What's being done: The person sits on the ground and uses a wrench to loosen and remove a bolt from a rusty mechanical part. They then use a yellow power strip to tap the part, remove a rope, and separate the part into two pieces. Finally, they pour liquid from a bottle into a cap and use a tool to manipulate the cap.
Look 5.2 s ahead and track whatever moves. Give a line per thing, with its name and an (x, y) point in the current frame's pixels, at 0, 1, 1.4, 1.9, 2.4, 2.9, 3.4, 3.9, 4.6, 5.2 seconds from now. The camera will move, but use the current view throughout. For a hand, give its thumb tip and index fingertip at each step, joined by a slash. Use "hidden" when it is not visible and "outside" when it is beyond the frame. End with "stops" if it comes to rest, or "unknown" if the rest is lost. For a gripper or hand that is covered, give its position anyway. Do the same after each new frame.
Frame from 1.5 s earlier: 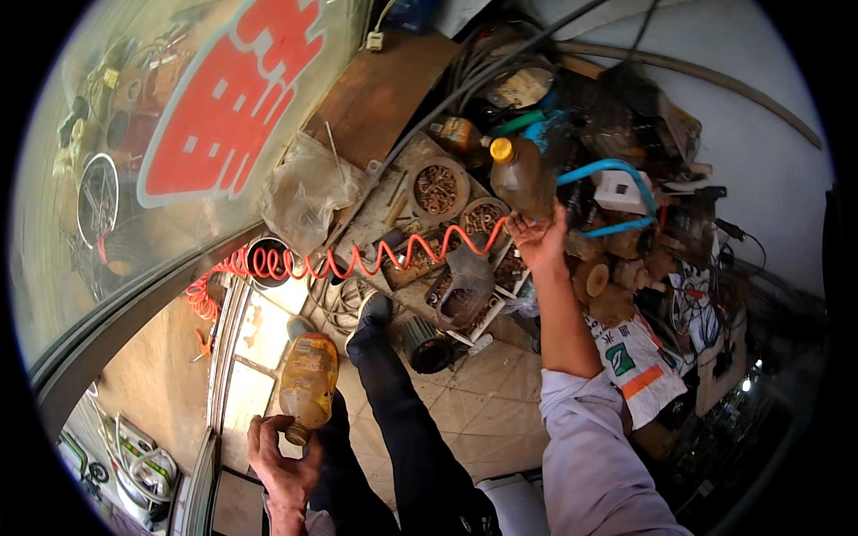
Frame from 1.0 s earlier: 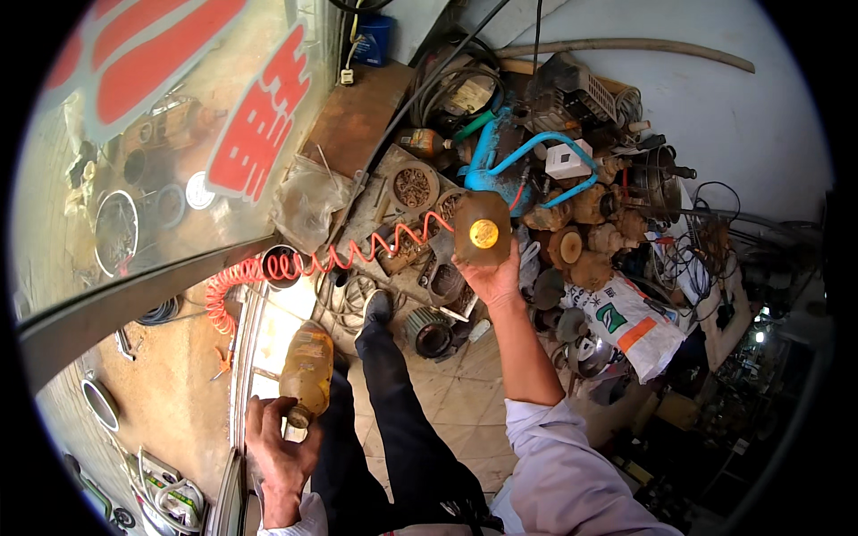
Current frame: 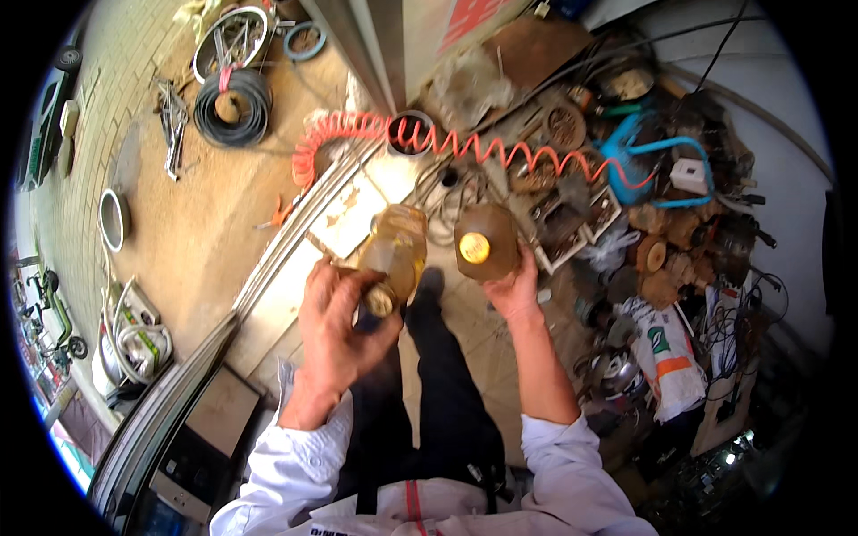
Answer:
small oil bottle with yellow label: (394, 252) (96, 305) (90, 270) (124, 233) (134, 224) (139, 226) hidden hidden hidden hidden
clear ribbed plastic bottle: (487, 241) (179, 233) (139, 186) (147, 174) (152, 182) (140, 187) stops
small metallic bottle cap: (381, 303) (111, 320) (100, 286) (129, 245) (139, 236) (136, 230) hidden hidden hidden (133, 231)
yellow plastic bottle cap: (473, 247) (200, 245) (143, 208) (151, 195) (156, 206) hidden hidden hidden hidden hidden
left hand: (382, 312)/(376, 283) (109, 321)/(99, 316) (96, 282)/(92, 281) (127, 243)/(124, 242) (139, 235)/(134, 234) (141, 227)/(136, 229) (148, 219)/(143, 221) (151, 219)/(143, 221) (150, 216)/(143, 220) (144, 217)/(138, 221)
right hand: (521, 246)/(495, 234) (171, 210)/(187, 213) (138, 166)/(148, 172) (145, 162)/(157, 157) (151, 169)/(160, 163) (133, 222)/(133, 216) (137, 232)/(136, 224) stops

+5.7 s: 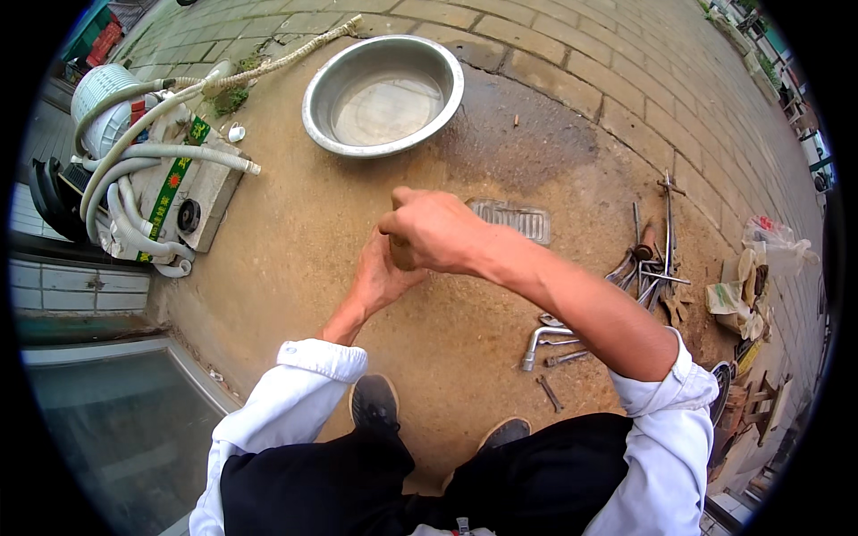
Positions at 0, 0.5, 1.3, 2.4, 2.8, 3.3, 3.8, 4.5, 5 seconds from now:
clear ribbed plastic bottle: (508, 224) (508, 224) (510, 253) (492, 279) (498, 281) (498, 282) (509, 274) (557, 274) (557, 274)
yellow plastic bottle cap: hidden (445, 215) (462, 252) (432, 278) (436, 283) (437, 289) (397, 282) (391, 288) (409, 298)
left hand: (431, 268)/(411, 222) (426, 267)/(402, 212) (454, 289)/(444, 234) (436, 283)/(426, 264) (444, 291)/(437, 266) (450, 288)/(440, 269) (378, 247)/(407, 295) (364, 263)/(408, 290) (393, 315)/(419, 273)
right hand: (411, 246)/(405, 227) (491, 268)/(486, 231) (532, 286)/(525, 208) (524, 311)/(506, 234) (528, 310)/(511, 237) (529, 311)/(511, 242) (540, 303)/(523, 236) (490, 281)/(487, 243) (544, 261)/(547, 242)

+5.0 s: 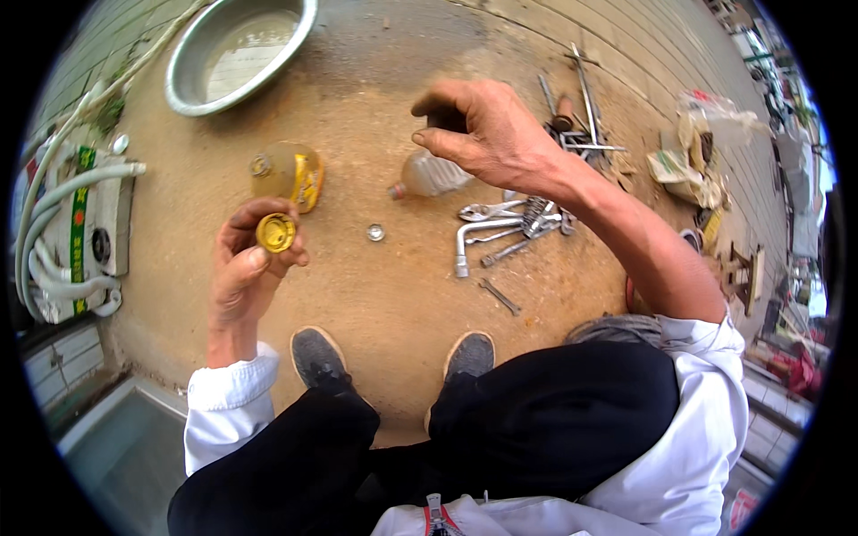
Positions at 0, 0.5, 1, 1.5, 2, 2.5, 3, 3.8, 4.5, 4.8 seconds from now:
yellow plastic bottle cap: (276, 232) (299, 250) (455, 34) (427, 223) (404, 199) (596, 210) (689, 181) (539, 108) (401, 191) (412, 194)
thin bent metal wire: hidden hidden hidden hidden hidden (662, 221) (663, 118) (584, 141) (465, 182) (453, 190)
left hand: (256, 256)/(281, 201) (292, 277)/(296, 216) (529, 97)/outside (473, 274)/(394, 155) (441, 245)/(376, 144) (610, 249)/(587, 185) (723, 246)/(672, 155) (544, 102)/(548, 94) (381, 215)/(400, 154) (399, 219)/(411, 164)
right hand: (424, 141)/(424, 121) (491, 330)/(493, 323) (533, 272)/(531, 265) (586, 205)/(589, 198) (598, 207)/(602, 210) (677, 231)/(672, 225) (693, 140)/(678, 135) (577, 167)/(597, 89) (495, 201)/(506, 198) (478, 208)/(472, 192)

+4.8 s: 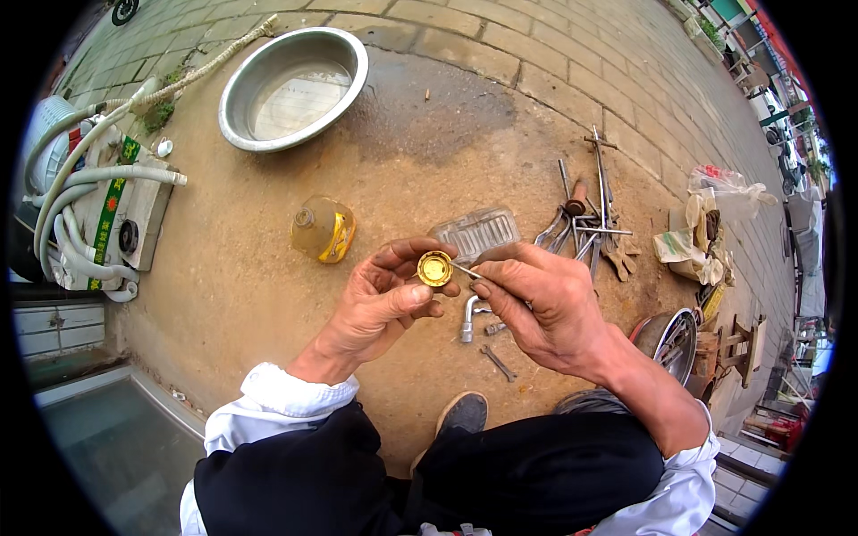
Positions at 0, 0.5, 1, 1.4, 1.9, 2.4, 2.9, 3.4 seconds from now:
yellow plastic bottle cap: (434, 269) (446, 273) (452, 283) (451, 286) (445, 284) (442, 285) (447, 294) (430, 284)
thin bent metal wire: (468, 272) (479, 271) (471, 283) (479, 283) (489, 283) (467, 289) (465, 298) (475, 276)
left hand: (421, 289)/(437, 243) (431, 291)/(444, 249) (445, 303)/(452, 261) (448, 306)/(455, 265) (442, 309)/(446, 264) (438, 309)/(443, 263) (444, 314)/(451, 271) (416, 300)/(431, 259)
right hand: (486, 288)/(482, 276) (497, 287)/(498, 281) (492, 301)/(489, 286) (494, 309)/(487, 283) (511, 298)/(501, 289) (485, 301)/(485, 291) (487, 306)/(497, 305) (492, 281)/(510, 297)

